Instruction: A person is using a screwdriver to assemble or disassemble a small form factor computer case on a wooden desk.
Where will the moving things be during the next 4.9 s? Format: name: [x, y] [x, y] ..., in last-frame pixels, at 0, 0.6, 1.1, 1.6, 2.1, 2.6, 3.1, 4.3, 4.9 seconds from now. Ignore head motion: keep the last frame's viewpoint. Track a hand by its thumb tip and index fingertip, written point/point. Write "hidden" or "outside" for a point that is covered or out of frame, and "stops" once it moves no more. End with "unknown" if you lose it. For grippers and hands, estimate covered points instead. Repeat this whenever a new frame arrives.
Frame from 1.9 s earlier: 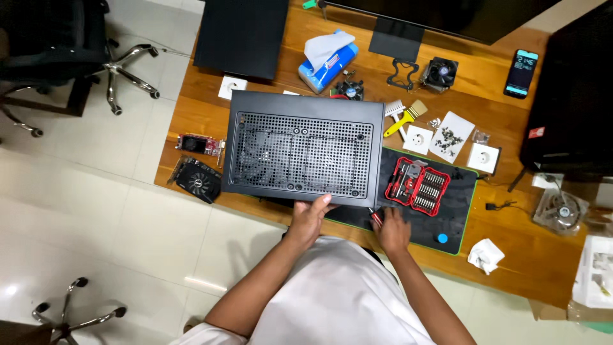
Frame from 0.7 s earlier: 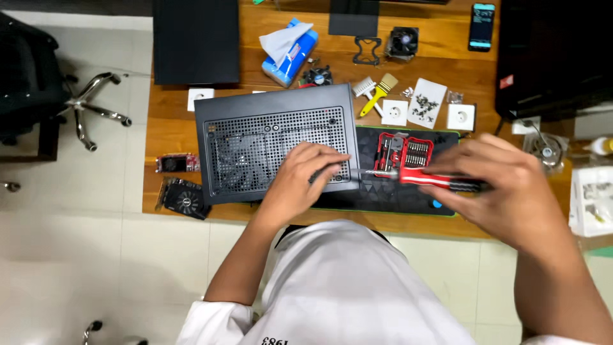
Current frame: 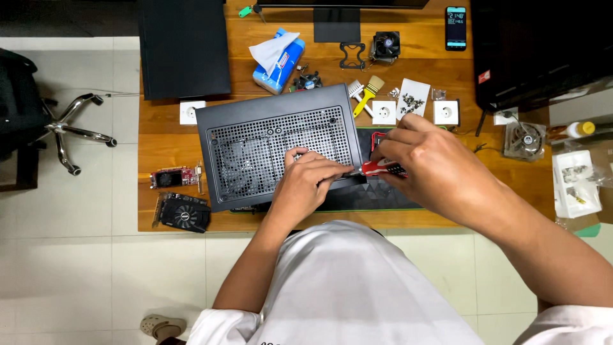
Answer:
red-handled screwdriver: [374, 169] hidden hidden [353, 160] [360, 159] [356, 168] [358, 179] [359, 163] [362, 165]
left hand: [336, 175]/[351, 171] [342, 178]/[345, 175] [337, 177]/[340, 176] [357, 177]/[350, 160] [369, 189]/[356, 153] [357, 175]/[360, 169] [354, 175]/[360, 167] [353, 168]/[363, 161] [357, 171]/[354, 175]
right hand: [381, 176]/[381, 162] [357, 166]/[351, 163] [357, 171]/[335, 157] [332, 179]/[363, 145] [340, 156]/[388, 155] [352, 185]/[376, 161] [373, 204]/[345, 161] [350, 179]/[365, 160] [390, 174]/[369, 175]

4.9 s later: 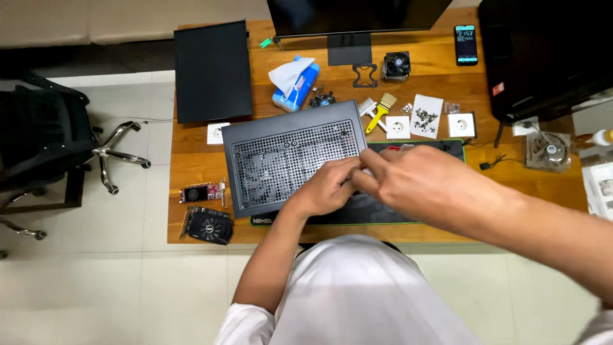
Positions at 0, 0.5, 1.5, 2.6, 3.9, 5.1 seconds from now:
red-handled screwdriver: [367, 170] [369, 172] [374, 180] [360, 181] [366, 154] [318, 136]
left hand: [364, 177]/[362, 182] [372, 183]/[371, 171] [371, 186]/[370, 169] [368, 188]/[365, 176] [346, 230]/[342, 208] [333, 192]/[322, 182]
right hand: [394, 177]/[374, 178] [371, 177]/[405, 185] [378, 178]/[414, 183] [385, 182]/[397, 190] [368, 166]/[402, 153] [319, 143]/[338, 128]

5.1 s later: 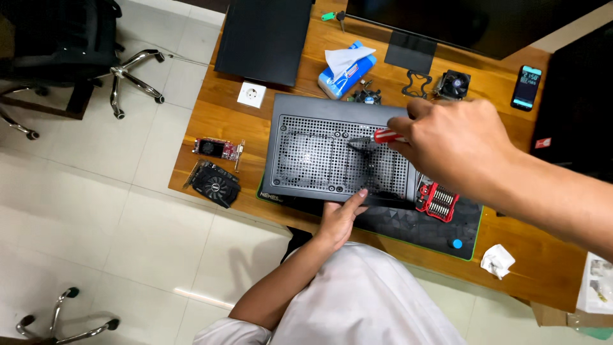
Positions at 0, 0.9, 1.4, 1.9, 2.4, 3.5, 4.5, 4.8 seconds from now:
red-handled screwdriver: [385, 136] [358, 129] [352, 128] [347, 128] [345, 131] [340, 134] [346, 131] [341, 132]
right hand: [386, 144]/[408, 134] [368, 137]/[367, 125] [333, 132]/[356, 136] [362, 127]/[383, 128] [363, 129]/[365, 127] [366, 142]/[362, 135] [353, 137]/[360, 114] [359, 131]/[362, 122]

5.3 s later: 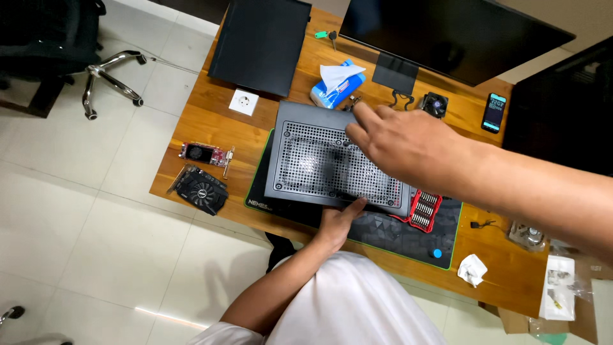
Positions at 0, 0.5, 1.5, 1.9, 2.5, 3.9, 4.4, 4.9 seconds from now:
red-handled screwdriver: hidden hidden [352, 141] [351, 142] [349, 143] [359, 132] [377, 129] [452, 237]
left hand: [366, 200]/[357, 187] [365, 201]/[356, 187] [367, 202]/[360, 187] [367, 203]/[361, 188] [364, 203]/[359, 189] [371, 217]/[367, 199] [371, 229]/[371, 218] [412, 234]/[421, 228]
right hand: [370, 141]/[367, 133] [378, 144]/[373, 137] [364, 145]/[373, 142] [361, 146]/[369, 143] [371, 144]/[372, 142] [366, 128]/[376, 137] [385, 142]/[391, 131] [432, 222]/[429, 244]

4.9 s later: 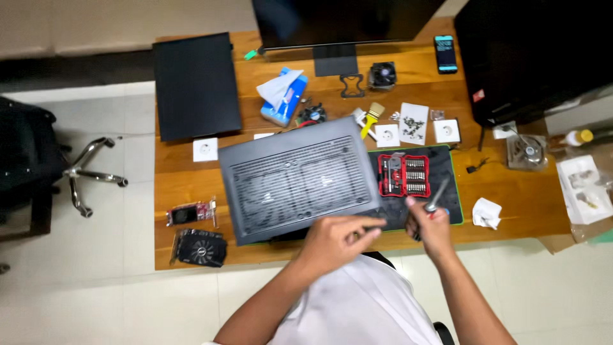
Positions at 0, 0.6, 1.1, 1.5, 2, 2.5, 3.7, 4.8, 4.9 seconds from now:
red-handled screwdriver: [431, 206] [392, 216] stops
small screw: hidden hidden hidden hidden hidden hidden [278, 285] [309, 212] [316, 207]
left hand: [376, 232]/[383, 222] [391, 187]/[381, 195] [385, 184]/[377, 196] [383, 182]/[377, 196] [387, 179]/[381, 192] [393, 186]/[382, 198] [269, 299]/[269, 286] [267, 258]/[265, 252] [282, 252]/[278, 246]
right hand: [408, 198]/[413, 221] [394, 224]/[392, 217] [392, 217]/[389, 210] [405, 171]/[404, 169] [396, 164]/[393, 160] [398, 169]/[399, 166] [284, 285]/[284, 284] [309, 212]/[307, 211] [316, 210]/[314, 206]

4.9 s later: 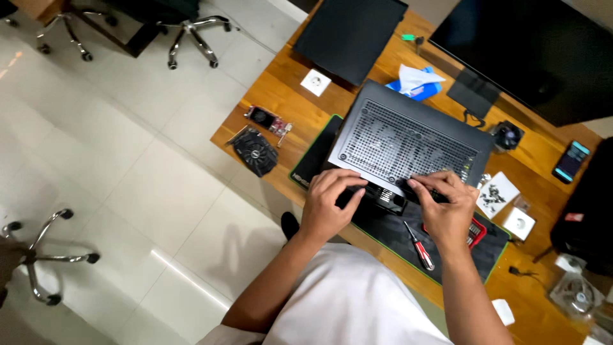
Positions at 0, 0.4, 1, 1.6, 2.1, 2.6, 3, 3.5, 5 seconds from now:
small screw: [409, 180] [399, 180] [397, 179] [397, 180] [395, 179] [393, 178] [399, 182] [399, 182] hidden
left hand: [364, 190]/[367, 183] [389, 190]/[394, 178] [382, 188]/[390, 179] [380, 188]/[390, 179] [380, 187]/[390, 178] [379, 187]/[390, 178] [381, 189]/[390, 179] [434, 218]/[454, 226] [487, 213]/[499, 217]
right hand: [409, 182]/[412, 178] [404, 184]/[405, 180] [398, 185]/[400, 177] [400, 185]/[398, 179] [397, 185]/[398, 181] [394, 184]/[401, 180] [421, 187]/[427, 184] [419, 239]/[422, 238] [459, 216]/[457, 215]

